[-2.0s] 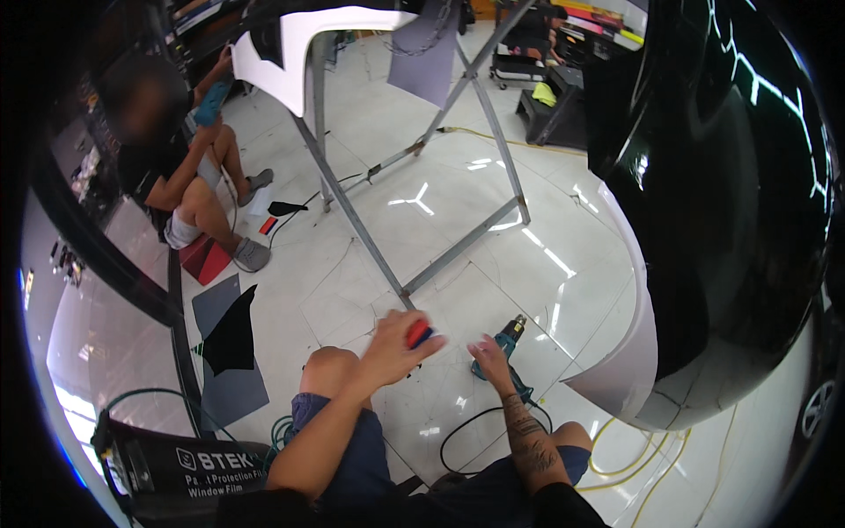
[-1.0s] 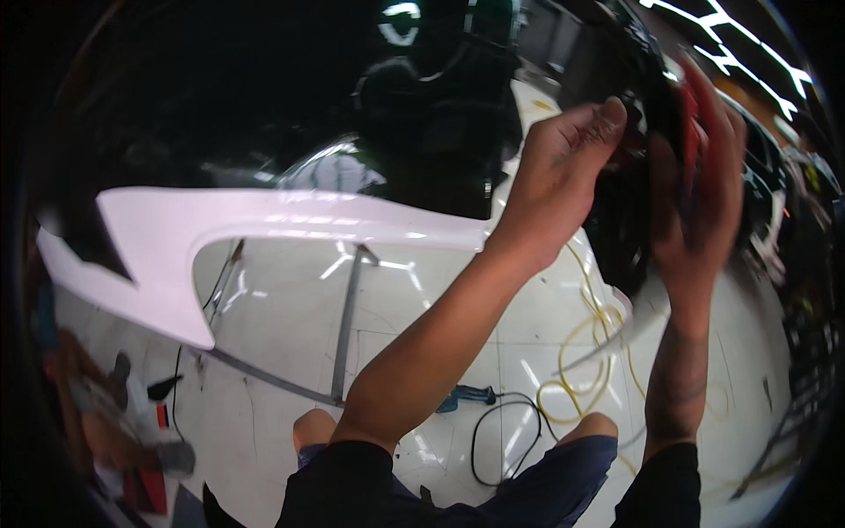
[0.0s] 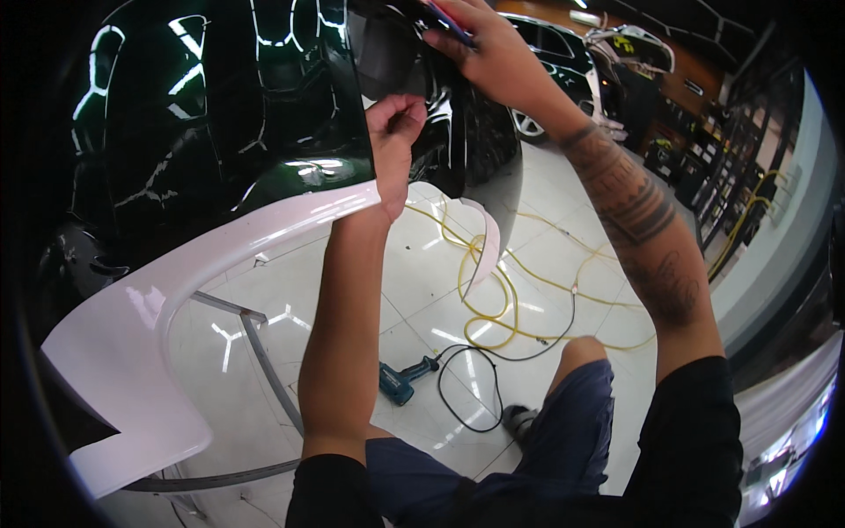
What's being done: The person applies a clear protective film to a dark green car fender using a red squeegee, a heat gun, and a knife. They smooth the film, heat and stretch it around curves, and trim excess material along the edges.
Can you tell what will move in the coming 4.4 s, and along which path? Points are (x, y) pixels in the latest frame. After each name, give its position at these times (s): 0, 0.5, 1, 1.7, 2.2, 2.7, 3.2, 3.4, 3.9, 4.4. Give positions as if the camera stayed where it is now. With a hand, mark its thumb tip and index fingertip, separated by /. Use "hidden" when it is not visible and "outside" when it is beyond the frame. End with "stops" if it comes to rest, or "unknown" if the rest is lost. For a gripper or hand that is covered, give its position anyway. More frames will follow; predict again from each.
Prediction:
red squeegee with blue edge: (449, 18) (472, 11) (482, 37) (564, 362) (553, 355) stops
teal Makita heat gun: (396, 383) (396, 383) (396, 383) (396, 383) (396, 383) (383, 397) (436, 383) (520, 367) (746, 160) (747, 109)
dark glossy wrap film flap: (436, 145) (437, 131) (440, 138) (441, 143) (450, 146) (461, 150) (435, 147) (424, 151) (427, 144) (427, 151)
left hand: (426, 103)/(427, 95) (421, 63)/(420, 61) (422, 63)/(414, 70) (425, 67)/(420, 75) (430, 99)/(416, 95) (419, 97)/(402, 100) (424, 93)/(418, 110) (420, 103)/(414, 118) (418, 116)/(414, 113) (415, 146)/(407, 145)
right hand: (431, 33)/outside (458, 34)/(445, 26) (469, 59)/(462, 36) (546, 371)/(565, 344) (440, 350)/(446, 335) (409, 415)/(406, 403) (451, 415)/(447, 413) (547, 407)/(527, 406) (773, 240)/(726, 230) (784, 202)/(704, 171)

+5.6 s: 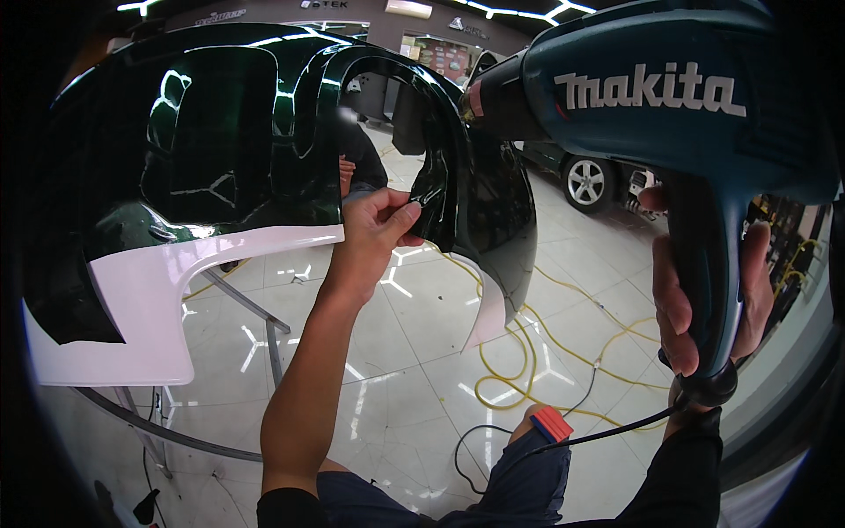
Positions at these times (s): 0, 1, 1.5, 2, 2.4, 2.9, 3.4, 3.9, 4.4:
red squeegee with blue edge: (552, 424) (552, 424) (552, 424) (528, 410) (550, 386) (436, 100) (466, 75) (487, 135) (465, 269)
teal Makita heat gun: (667, 99) (670, 217) (403, 450) (398, 470) stops
dark glossy wrap film flap: (430, 205) (427, 204) (424, 203) (425, 209) (434, 204) (444, 203) (442, 204) (444, 201) (450, 204)
left hand: (419, 206)/(419, 204) (413, 203)/(417, 204) (407, 198)/(411, 196) (414, 200)/(409, 191) (433, 189)/(439, 195) (432, 190)/(440, 200) (431, 191)/(442, 203) (432, 194)/(445, 203) (437, 193)/(449, 202)
right hand: (760, 209)/(649, 186) (741, 306)/(640, 300) (419, 473)/(421, 460) (508, 418)/(520, 398) (545, 392)/(559, 383) (474, 104)/(455, 88) (471, 95)/(452, 54) (489, 156)/(488, 127) (495, 283)/(472, 254)

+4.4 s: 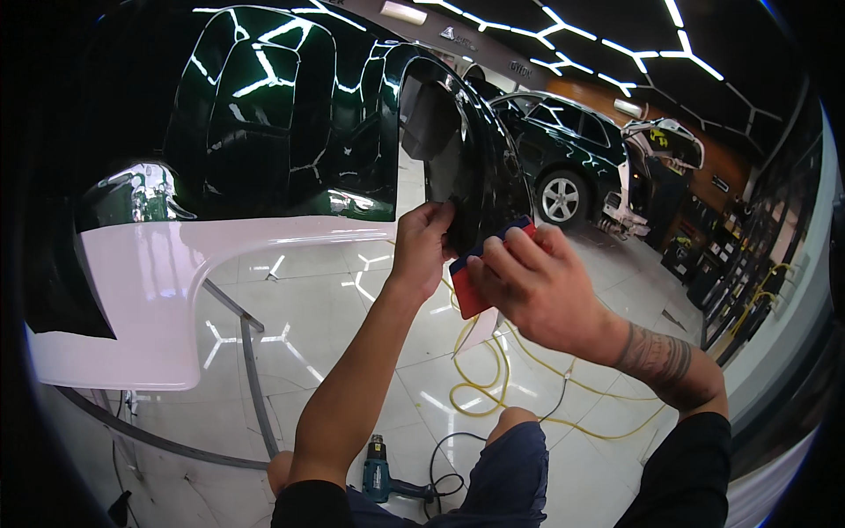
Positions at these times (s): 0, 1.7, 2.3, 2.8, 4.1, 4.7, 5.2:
red squeegee with blue edge: (483, 273) (524, 444) (487, 428) stops
slim silver utility knife: hidden hidden hidden hidden (540, 128) (517, 111) (507, 119)
dark glossy wrap film flap: (458, 211) (464, 224) (443, 210) (425, 215) (456, 199) (444, 193) (440, 205)
left hand: (447, 199)/(457, 209) (443, 215)/(447, 205) (431, 197)/(426, 193) (422, 229)/(411, 235) (439, 222)/(441, 213) (457, 124)/(454, 125) (445, 126)/(442, 122)
right hand: (505, 288)/(485, 260) (520, 435)/(527, 414) (600, 500)/(588, 508) (604, 419)/(593, 422) (567, 140)/(556, 125) (543, 144)/(530, 123) (517, 154)/(505, 134)

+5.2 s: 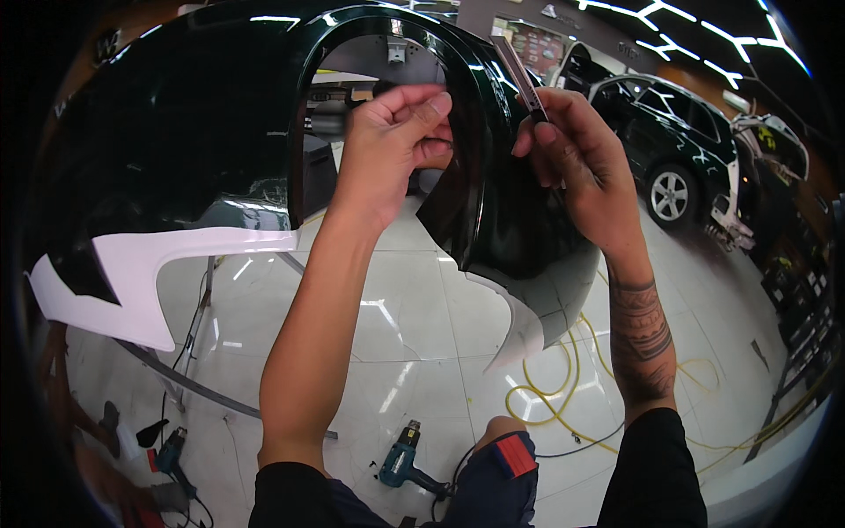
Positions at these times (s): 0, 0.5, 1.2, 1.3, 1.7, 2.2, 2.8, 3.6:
slim silver utility knife: (520, 81) (500, 100) (489, 122) (488, 120) (478, 120) (468, 112) (470, 117) (471, 120)
dark glossy wrap film flap: (446, 198) (458, 189) (472, 190) (473, 189) (472, 188) (473, 189) (472, 189) (465, 191)
left hand: (443, 99)/(449, 95) (460, 97)/(468, 97) (467, 98)/(479, 106) (467, 98)/(479, 106) (467, 99)/(477, 109) (464, 99)/(476, 107) (469, 99)/(480, 106) (460, 95)/(473, 104)
right hand: (538, 130)/(522, 103) (521, 147)/(519, 154) (504, 154)/(515, 153) (503, 156)/(512, 154) (493, 154)/(503, 159) (480, 149)/(487, 143) (474, 154)/(489, 167) (474, 164)/(483, 172)

